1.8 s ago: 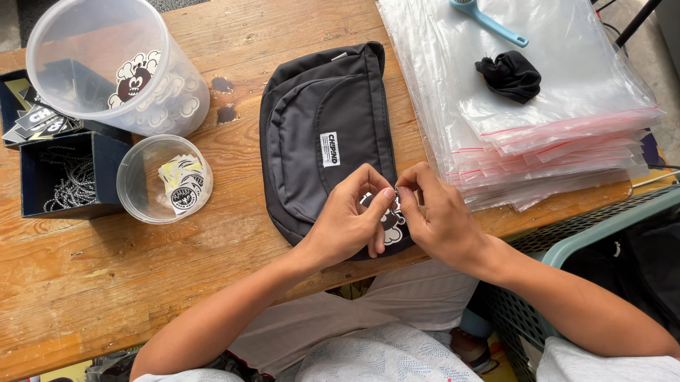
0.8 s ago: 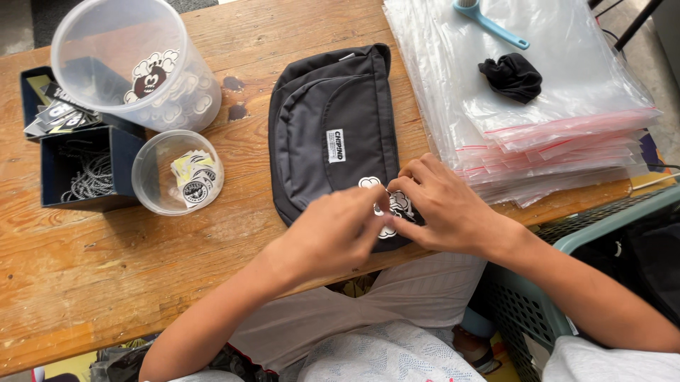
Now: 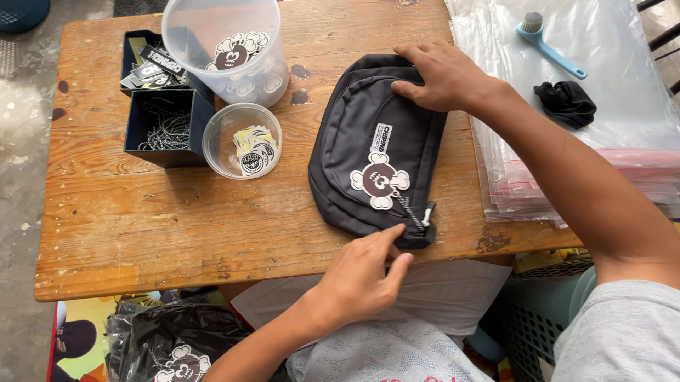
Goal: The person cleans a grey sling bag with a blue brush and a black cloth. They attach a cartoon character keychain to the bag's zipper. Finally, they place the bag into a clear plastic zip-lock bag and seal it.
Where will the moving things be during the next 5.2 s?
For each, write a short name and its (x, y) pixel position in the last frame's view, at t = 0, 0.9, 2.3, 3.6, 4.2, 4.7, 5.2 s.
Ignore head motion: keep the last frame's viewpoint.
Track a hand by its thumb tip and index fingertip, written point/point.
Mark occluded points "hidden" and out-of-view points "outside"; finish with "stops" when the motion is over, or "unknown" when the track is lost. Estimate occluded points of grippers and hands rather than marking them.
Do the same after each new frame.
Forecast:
grey sling bag: (378, 149) outside (621, 369) (621, 369) hidden hidden hidden
cartoon skull keychain tag: (379, 180) (603, 208) (586, 335) (586, 335) hidden hidden hidden
clear zip-lock bag: hidden hidden (592, 116) (493, 114) (395, 136) (377, 135) (377, 135)
black cloth: (565, 103) (565, 103) (565, 103) (593, 126) (419, 145) (332, 159) (345, 186)
blue brush: (548, 46) (548, 46) (548, 46) (563, 74) (569, 85) stops
left hand: (408, 259)/(404, 225) (613, 192)/(568, 211) (553, 164)/(569, 153) (433, 176)/(426, 176) (342, 156)/(348, 142) (305, 162)/(327, 137) (328, 213)/(325, 129)
right hand: (393, 86)/(396, 48) outside (610, 136)/(622, 137) (580, 100)/(595, 108) (409, 130)/(401, 120) (339, 177)/(327, 155) (358, 191)/(338, 177)

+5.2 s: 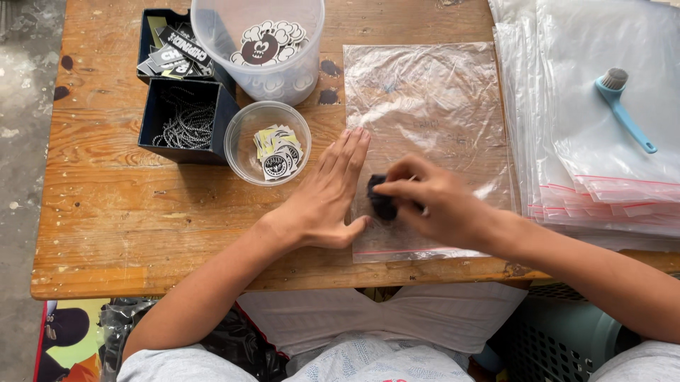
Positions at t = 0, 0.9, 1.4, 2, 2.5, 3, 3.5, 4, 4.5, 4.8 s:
black cloth: (382, 197) (402, 140) (416, 59) (418, 136) (399, 217) (415, 195) (419, 227) (478, 240) (391, 241) (330, 277)
left hand: (362, 225)/(369, 137) (374, 220)/(364, 138) (384, 245)/(381, 154) (381, 248)/(375, 169) (382, 240)/(376, 169) (379, 241)/(384, 183) (379, 238)/(390, 196) (380, 239)/(393, 205) (381, 236)/(393, 204) (373, 201)/(396, 203)
right hand: (398, 205)/(379, 189) (412, 144)/(401, 127) (418, 64)/(416, 58) (422, 149)/(418, 140) (399, 232)/(397, 222) (423, 202)/(419, 197) (429, 234)/(426, 231) (481, 255)/(480, 248) (401, 255)/(400, 250) (351, 284)/(336, 276)

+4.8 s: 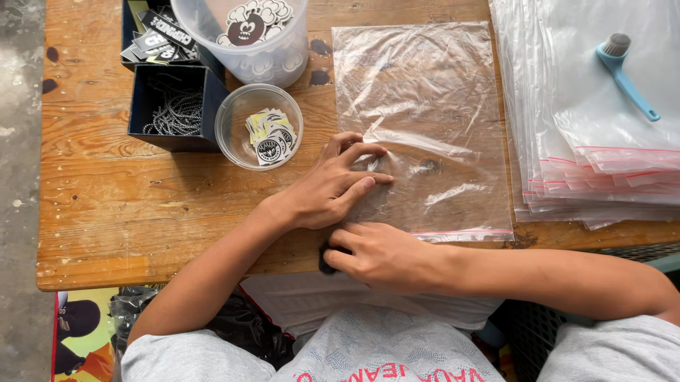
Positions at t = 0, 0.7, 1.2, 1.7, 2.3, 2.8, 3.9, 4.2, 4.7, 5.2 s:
clear zip-lock bag: (420, 131) (420, 131) (429, 127) (447, 120) (427, 146) (417, 131) stops
black cloth: (329, 258) (352, 149) (399, 4) (536, 155) (529, 128) (434, 151) (359, 176) (334, 53) (371, 208) (438, 10)
left hand: (369, 180)/(393, 182) (367, 244)/(340, 129) (365, 211)/(387, 189) (348, 105)/(352, 113) (391, 103)/(375, 45) (357, 135)/(367, 111) (366, 235)/(345, 126) (374, 228)/(346, 132) (357, 226)/(358, 144) (366, 224)/(369, 137)
right hand: (351, 265)/(335, 257) (351, 161)/(344, 143) (396, 0)/outside (549, 149)/(502, 146) (507, 131)/(526, 153) (438, 160)/(433, 136) (361, 183)/(351, 178) (347, 44)/(331, 52) (383, 222)/(376, 217) (446, 20)/(446, 9)

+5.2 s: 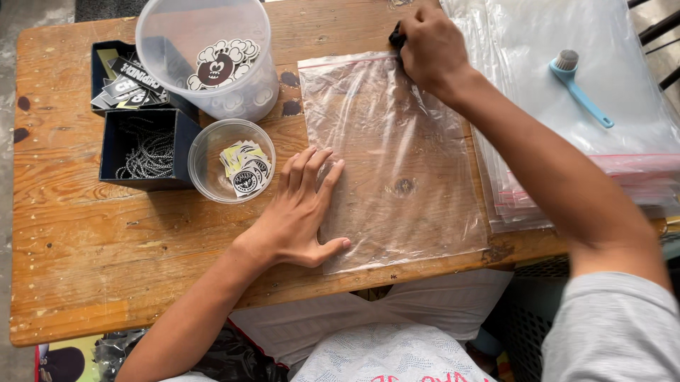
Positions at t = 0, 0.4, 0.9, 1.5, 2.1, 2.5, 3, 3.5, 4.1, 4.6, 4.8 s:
black cloth: (398, 37) (367, 161) (368, 224) (377, 235) (457, 223) (365, 223) (339, 224) (305, 75) (368, 122) (443, 140) (465, 212)
left hand: (345, 248)/(340, 162) (351, 243)/(349, 168) (348, 245)/(349, 174) (359, 262)/(358, 180) (359, 269)/(360, 181) (342, 211)/(351, 169) (327, 254)/(334, 164) (335, 261)/(336, 179) (329, 202)/(342, 193) (334, 203)/(349, 186) (334, 204)/(352, 185)
right hand: (407, 45)/(405, 35) (375, 169)/(374, 164) (382, 229)/(371, 221) (391, 242)/(383, 238) (462, 235)/(457, 226) (376, 233)/(366, 224) (357, 233)/(341, 230) (312, 69)/(307, 68) (373, 132)/(377, 135) (455, 155)/(446, 150) (476, 231)/(465, 219)

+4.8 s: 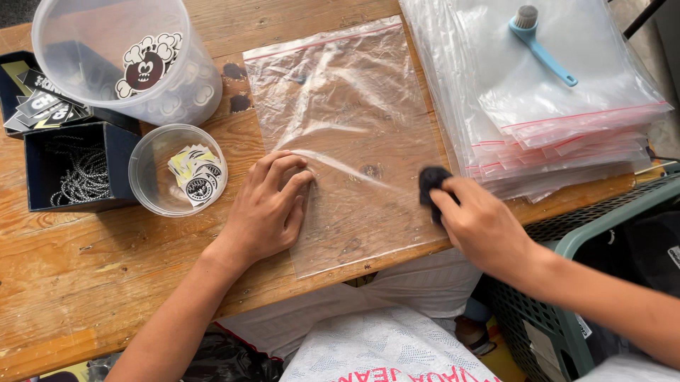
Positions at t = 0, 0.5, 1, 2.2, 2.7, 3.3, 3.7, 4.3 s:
clear zip-lock bag: (346, 143) (346, 143) (346, 143) (336, 119) (354, 122) (340, 119) (340, 120) (333, 121)
black cloth: (433, 191) (310, 218) (431, 145) (540, 96) stops
left hand: (297, 200)/(312, 178) (281, 186)/(304, 169) (310, 220)/(319, 195) (263, 90)/(270, 100) (356, 247)/(345, 224) (338, 230)/(334, 230) (339, 229)/(334, 229) (296, 236)/(300, 207)
right hand: (447, 208)/(435, 198) (315, 237)/(303, 233) (434, 158)/(419, 127) (444, 164)/(443, 171) (415, 145)/(412, 143) (385, 209)/(383, 187) (384, 207)/(387, 208) (435, 178)/(416, 169)

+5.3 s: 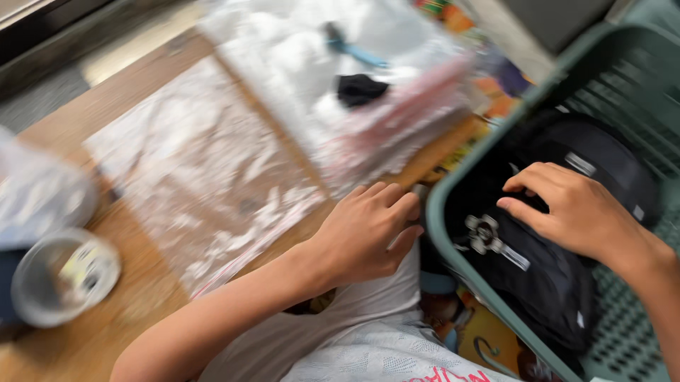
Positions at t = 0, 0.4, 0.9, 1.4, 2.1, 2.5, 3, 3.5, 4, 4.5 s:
grey sling bag: (526, 271) (531, 264) (524, 257) (549, 200) (256, 202) (233, 202) (229, 205) (228, 232) (231, 232) (283, 199)
cartoon skull keychain tag: (483, 233) (487, 234) (485, 228) (492, 151) (214, 160) (190, 164) (195, 172) (192, 184) (189, 176) (254, 151)
left hand: (418, 231)/(407, 220) (466, 229)/(458, 224) (476, 211)/(474, 191) (456, 124)/(456, 107) (184, 174)/(173, 162) (173, 167)/(167, 169) (178, 179)/(168, 177) (198, 184)/(182, 176) (195, 182)/(197, 185) (245, 261)/(226, 243)
right hand: (507, 204)/(511, 194) (571, 276)/(586, 278) (585, 257)/(589, 251) (647, 199)/(631, 172) (347, 200)/(314, 172) (297, 175)/(279, 148) (291, 195)/(260, 141) (210, 266)/(216, 193) (236, 231)/(223, 199) (296, 198)/(285, 168)

